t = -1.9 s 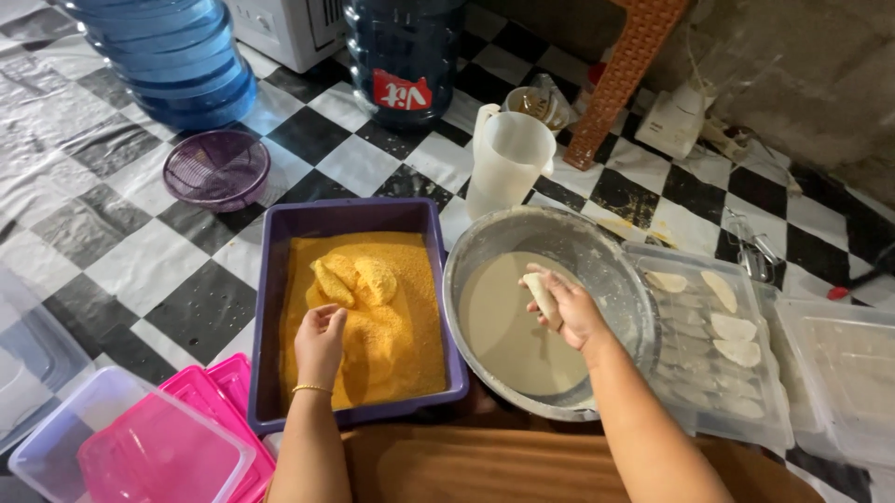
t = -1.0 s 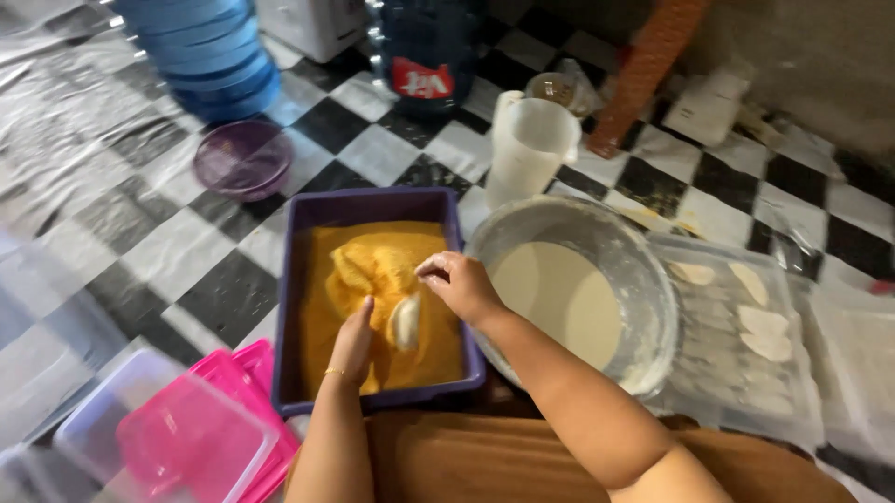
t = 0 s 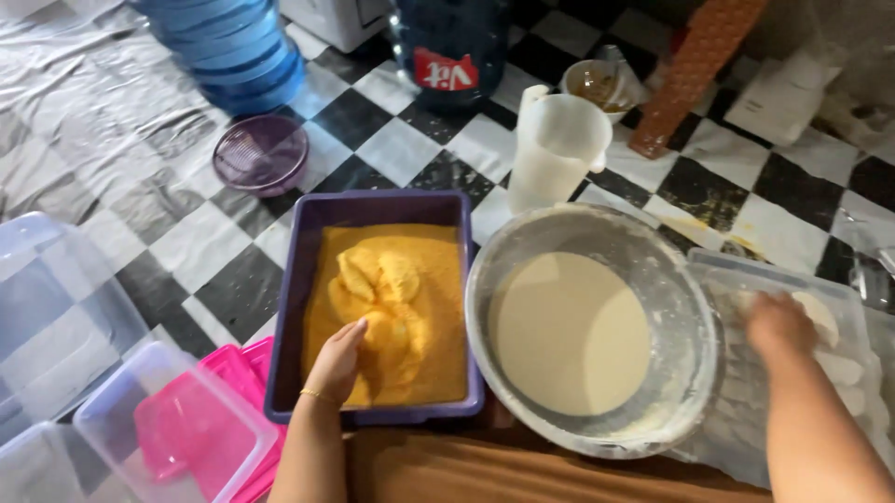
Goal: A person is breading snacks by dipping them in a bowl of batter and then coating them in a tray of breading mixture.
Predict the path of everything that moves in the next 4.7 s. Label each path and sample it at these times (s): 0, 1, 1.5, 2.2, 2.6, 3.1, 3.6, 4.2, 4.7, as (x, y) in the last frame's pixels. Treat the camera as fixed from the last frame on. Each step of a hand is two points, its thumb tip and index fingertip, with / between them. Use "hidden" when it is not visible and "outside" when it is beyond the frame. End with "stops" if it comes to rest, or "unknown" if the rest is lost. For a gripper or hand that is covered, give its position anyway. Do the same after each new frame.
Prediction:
half-moon dumpling: (383, 338) (387, 339) (394, 330) (338, 276) (354, 270) stops
half-moon dumpling: (748, 303) (565, 328) (551, 337) (549, 322) (567, 346) (585, 296) (611, 319) (414, 348) (404, 340)
left hand: (359, 324)/(373, 327) (370, 321)/(368, 326) (398, 356)/(378, 335) (359, 296)/(347, 285) (352, 316)/(349, 302) (305, 243)/(312, 247) (424, 341)/(399, 326) (396, 329)/(383, 344) (379, 322)/(379, 346)
right hand: (762, 301)/(762, 305) (565, 331)/(560, 314) (552, 347)/(551, 332) (541, 344)/(545, 326) (562, 318)/(555, 314) (570, 307)/(565, 298) (610, 334)/(616, 327) (420, 350)/(415, 335) (391, 312)/(386, 308)

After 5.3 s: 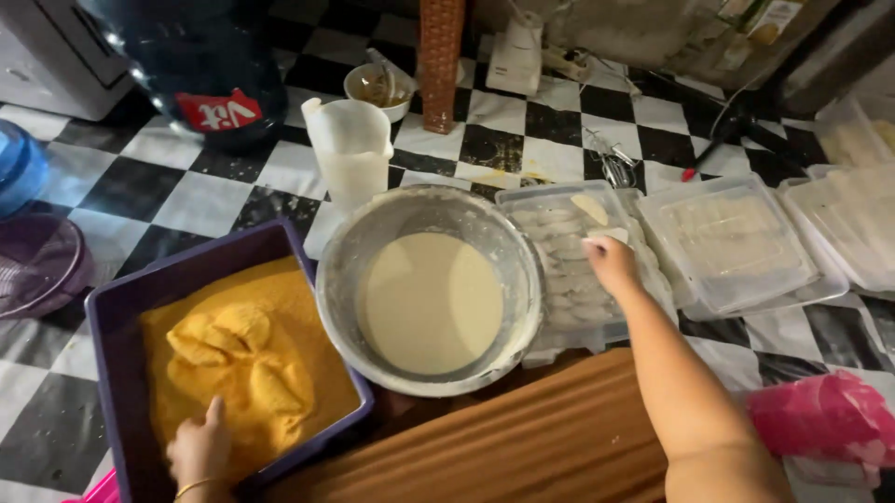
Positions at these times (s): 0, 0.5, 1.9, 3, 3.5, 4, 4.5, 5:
half-moon dumpling: (274, 387) (258, 389) (161, 384) (135, 445) stops
half-moon dumpling: (610, 257) (602, 256) (411, 302) (409, 304) (410, 298) (444, 282) (259, 401) (256, 386)
left hand: (218, 400)/(203, 426) (221, 403)/(239, 412) (190, 377)/(173, 376) (264, 397)/(264, 426) (266, 386)/(239, 386) (276, 393)/(240, 387) (245, 387)/(258, 402) (263, 410)/(256, 408)
right hand: (586, 248)/(588, 243) (607, 262)/(605, 252) (409, 283)/(405, 288) (406, 268)/(403, 287) (418, 254)/(402, 267) (445, 289)/(440, 275) (274, 367)/(269, 368) (467, 253)/(463, 247)

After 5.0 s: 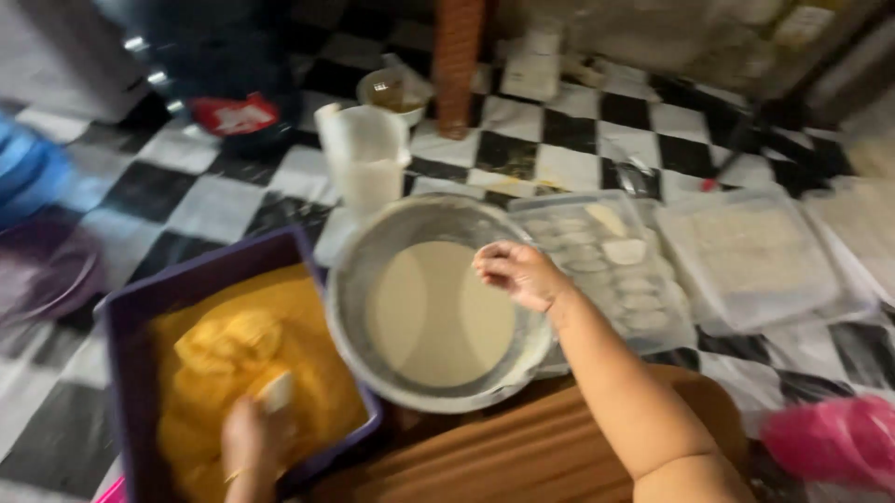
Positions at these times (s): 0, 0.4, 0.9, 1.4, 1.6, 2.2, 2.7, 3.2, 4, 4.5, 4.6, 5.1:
half-moon dumpling: (274, 393) (265, 404) (271, 406) (289, 394) (272, 395) (186, 394) hidden hidden hidden hidden (183, 401) (183, 401)
half-moon dumpling: (624, 251) (608, 257) (617, 253) (468, 290) (440, 289) (430, 303) (407, 299) (415, 314) (415, 302) (419, 287) (431, 273) (391, 305)
left hand: (280, 417)/(274, 415) (221, 403)/(233, 410) (286, 405)/(259, 421) (253, 378)/(254, 397) (259, 395)/(257, 395) (205, 383)/(164, 394) (200, 384)/(173, 391) (200, 385)/(178, 391) (199, 385)/(180, 389) (206, 384)/(186, 387) (209, 383)/(198, 378) (276, 378)/(261, 386)
right hand: (487, 263)/(483, 257) (622, 259)/(619, 247) (619, 259)/(626, 251) (472, 294)/(475, 288) (437, 274)/(440, 274) (435, 290)/(429, 290) (409, 326)/(409, 296) (408, 304)/(413, 302) (418, 298)/(412, 290) (404, 282)/(410, 280) (416, 265)/(420, 256) (393, 315)/(392, 304)

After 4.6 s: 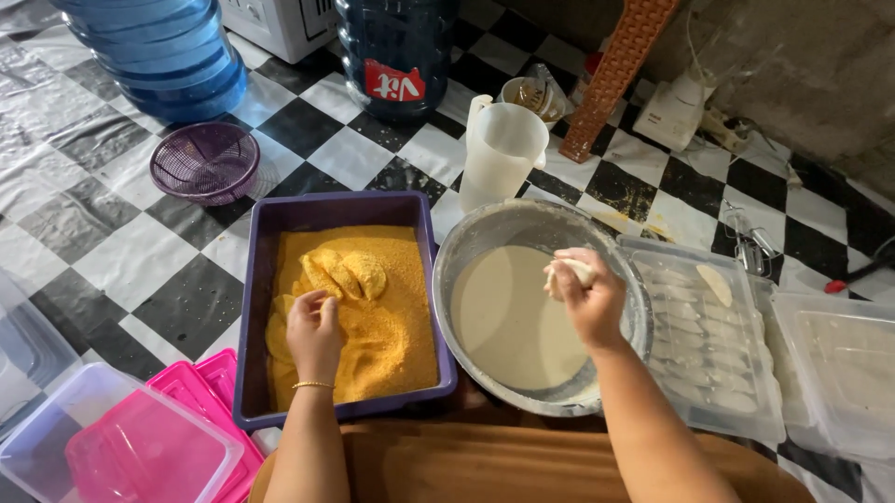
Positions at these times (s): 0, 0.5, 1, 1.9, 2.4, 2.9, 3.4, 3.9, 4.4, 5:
half-moon dumpling: (568, 275) (504, 293) (488, 279) (564, 309) (566, 307) (561, 310) (564, 306) (563, 307) (560, 309) (575, 323)
left hand: (333, 300)/(325, 293) (373, 320)/(355, 322) (366, 318)/(352, 323) (362, 323)/(348, 323) (364, 322)/(353, 324) (363, 322)/(352, 324) (362, 323)/(351, 324) (362, 323)/(350, 325) (365, 323)/(352, 326) (373, 326)/(354, 328)
right hand: (552, 264)/(557, 258) (501, 303)/(498, 293) (485, 300)/(484, 284) (555, 329)/(559, 308) (561, 318)/(561, 307) (552, 337)/(558, 312) (559, 336)/(559, 301) (559, 339)/(559, 305) (566, 307)/(561, 307) (568, 339)/(578, 328)

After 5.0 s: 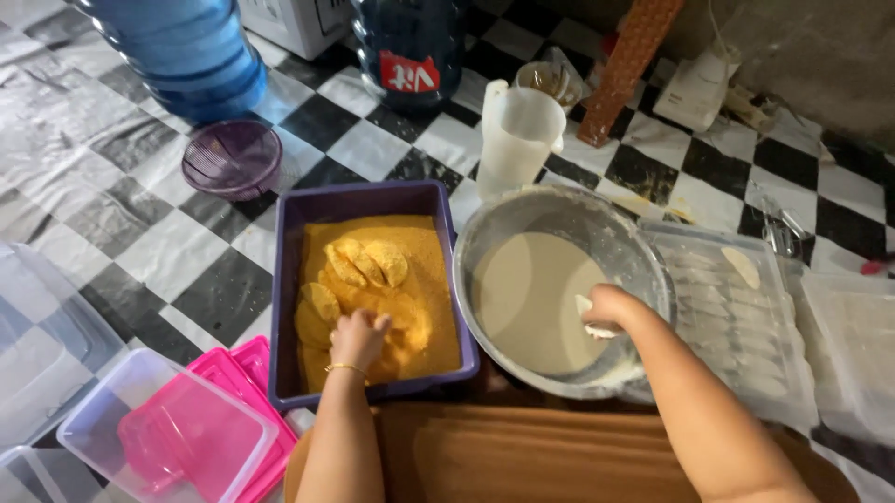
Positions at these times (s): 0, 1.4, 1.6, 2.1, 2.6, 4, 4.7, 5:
half-moon dumpling: (592, 316) (407, 327) (407, 327) (407, 328) (402, 330) (325, 277) (328, 289) (328, 289)
half-moon dumpling: (741, 265) (734, 266) (727, 270) (724, 283) (566, 291) (552, 304) (563, 287) (578, 296)
left hand: (390, 317)/(372, 319) (375, 311)/(370, 335) (369, 305)/(379, 313) (407, 348)/(391, 337) (398, 297)/(398, 303) (349, 272)/(292, 261) (386, 299)/(384, 290) (414, 318)/(407, 297)
right hand: (585, 331)/(595, 320) (739, 281)/(741, 271) (725, 278)/(745, 281) (711, 294)/(730, 291) (567, 306)/(571, 284) (546, 291)/(545, 290) (539, 288)/(558, 288) (585, 309)/(586, 306)

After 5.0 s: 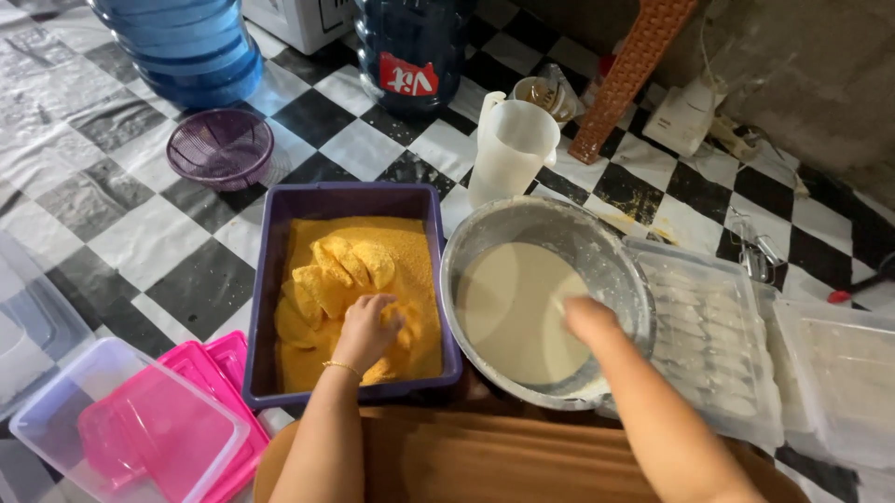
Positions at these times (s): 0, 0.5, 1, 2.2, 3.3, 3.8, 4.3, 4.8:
half-moon dumpling: (564, 306) (422, 334) (405, 331) (391, 315) (393, 333) (401, 335) (392, 329) (340, 303)
half-moon dumpling: hidden hidden hidden hidden (581, 318) (550, 306) (532, 310) (550, 304)
left hand: (401, 322)/(394, 301) (402, 320)/(392, 329) (419, 351)/(397, 336) (393, 333)/(373, 316) (401, 339)/(393, 324) (405, 345)/(405, 325) (402, 343)/(390, 330) (356, 302)/(338, 290)
right hand: (570, 319)/(571, 316) (434, 342)/(431, 324) (534, 290)/(530, 281) (661, 330)/(661, 305) (587, 317)/(590, 300) (551, 318)/(552, 305) (534, 318)/(532, 305) (534, 288)/(533, 282)

